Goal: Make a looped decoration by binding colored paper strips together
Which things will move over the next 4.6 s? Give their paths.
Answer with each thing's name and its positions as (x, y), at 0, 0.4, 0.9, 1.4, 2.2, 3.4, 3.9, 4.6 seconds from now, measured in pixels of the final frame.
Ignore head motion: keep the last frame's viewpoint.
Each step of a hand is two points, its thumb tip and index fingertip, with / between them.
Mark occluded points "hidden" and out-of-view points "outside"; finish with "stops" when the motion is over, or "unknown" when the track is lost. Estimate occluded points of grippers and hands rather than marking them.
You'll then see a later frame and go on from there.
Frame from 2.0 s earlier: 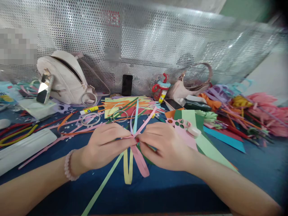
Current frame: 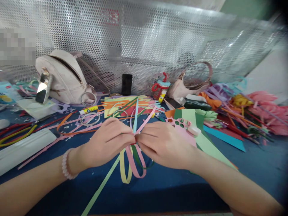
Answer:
looped multicolored paper strip decoration: (134, 145) (135, 145) (133, 141) (134, 143) (134, 143) (134, 145) (134, 140) (132, 135)
left hand: (130, 139)/(134, 142) (129, 136)/(133, 139) (131, 132)/(132, 140) (132, 137)/(134, 144) (130, 135)/(135, 139) (132, 139)/(136, 143) (129, 134)/(133, 139) (129, 130)/(135, 122)
right hand: (138, 141)/(142, 146) (139, 140)/(141, 143) (141, 135)/(139, 133) (139, 134)/(145, 144) (140, 135)/(141, 143) (144, 138)/(144, 146) (151, 113)/(149, 117) (142, 128)/(140, 132)

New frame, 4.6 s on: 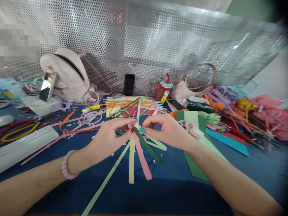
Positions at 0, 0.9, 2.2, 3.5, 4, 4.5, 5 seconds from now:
looped multicolored paper strip decoration: (135, 135) (135, 136) (135, 143) (135, 144) (134, 146) stops
left hand: (132, 130)/(138, 123) (133, 129)/(137, 127) (134, 141)/(139, 136) (134, 137)/(132, 144) (132, 138)/(131, 144) (134, 141)/(130, 152) (134, 143)/(130, 154)
right hand: (145, 129)/(143, 133) (143, 134)/(141, 139) (174, 143)/(167, 147) (139, 136)/(133, 134) (141, 140)/(137, 145) (138, 140)/(136, 146) (138, 141)/(137, 146)

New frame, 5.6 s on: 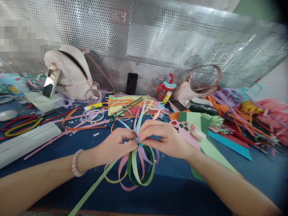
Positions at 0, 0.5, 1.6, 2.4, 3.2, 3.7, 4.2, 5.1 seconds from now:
looped multicolored paper strip decoration: (137, 147) (137, 147) (137, 147) (138, 143) (137, 145) (136, 147) (138, 137) (138, 139)
left hand: (138, 140)/(131, 152) (135, 142)/(131, 151) (135, 142)/(136, 151) (137, 137)/(129, 148) (136, 140)/(135, 147) (138, 143)/(140, 147) (136, 133)/(143, 130) (135, 134)/(145, 130)
right hand: (141, 140)/(140, 144) (141, 140)/(140, 144) (141, 140)/(141, 145) (150, 121)/(141, 121) (141, 136)/(139, 140) (138, 137)/(138, 143) (147, 129)/(144, 127) (145, 132)/(147, 136)

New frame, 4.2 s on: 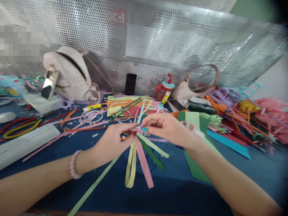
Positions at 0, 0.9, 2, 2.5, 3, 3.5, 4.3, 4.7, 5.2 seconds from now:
looped multicolored paper strip decoration: (136, 137) (136, 139) (137, 146) (137, 148) (138, 145) (137, 137) stops
left hand: (135, 134)/(142, 130) (134, 134)/(143, 130) (137, 145)/(141, 143) (137, 152)/(141, 132) (135, 150)/(144, 137) (135, 133)/(142, 132) (137, 130)/(139, 130) (135, 130)/(137, 133) (134, 131)/(138, 133)
right hand: (145, 129)/(143, 128) (143, 132)/(146, 136) (159, 122)/(150, 116) (158, 109)/(152, 105) (180, 94)/(192, 84) (143, 128)/(136, 109) (142, 131)/(132, 118) (143, 129)/(136, 127) (142, 130)/(137, 130)

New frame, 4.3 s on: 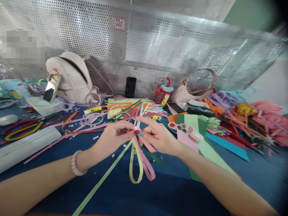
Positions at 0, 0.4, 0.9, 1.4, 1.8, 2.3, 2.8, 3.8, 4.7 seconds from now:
looped multicolored paper strip decoration: (136, 138) (137, 137) (136, 139) (136, 140) (138, 141) (137, 139) (138, 141) (139, 144) (138, 145)
left hand: (137, 132)/(138, 132) (135, 132)/(137, 135) (134, 133)/(138, 135) (134, 134)/(138, 138) (135, 136)/(141, 140) (136, 133)/(140, 135) (140, 138)/(141, 131) (139, 139)/(138, 139) (139, 141)/(140, 143)
right hand: (142, 133)/(132, 120) (143, 131)/(136, 129) (142, 132)/(137, 132) (144, 132)/(138, 132) (150, 121)/(150, 126) (144, 134)/(144, 138) (171, 101)/(177, 105) (146, 139)/(149, 143) (147, 139)/(147, 143)

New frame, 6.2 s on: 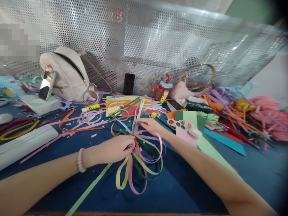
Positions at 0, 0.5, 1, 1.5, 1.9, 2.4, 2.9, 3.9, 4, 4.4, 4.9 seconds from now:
looped multicolored paper strip decoration: (136, 146) (136, 147) (136, 146) (136, 146) (135, 146) (135, 144) (133, 138) (134, 143) (135, 143) (135, 144) (136, 141)
left hand: (133, 147)/(132, 154) (134, 149)/(134, 156) (133, 148)/(135, 154) (133, 148)/(133, 155) (133, 149)/(132, 155) (133, 146)/(135, 151) (133, 130)/(135, 137) (131, 139)/(128, 147) (131, 138)/(129, 146) (132, 138)/(131, 146) (131, 135)/(127, 145)
right hand: (142, 123)/(133, 122) (139, 127)/(137, 116) (140, 124)/(135, 117) (140, 127)/(133, 119) (153, 111)/(145, 104) (176, 92)/(181, 77) (140, 131)/(132, 108) (140, 134)/(134, 134) (140, 134)/(134, 134) (141, 134)/(134, 135) (145, 120)/(140, 121)

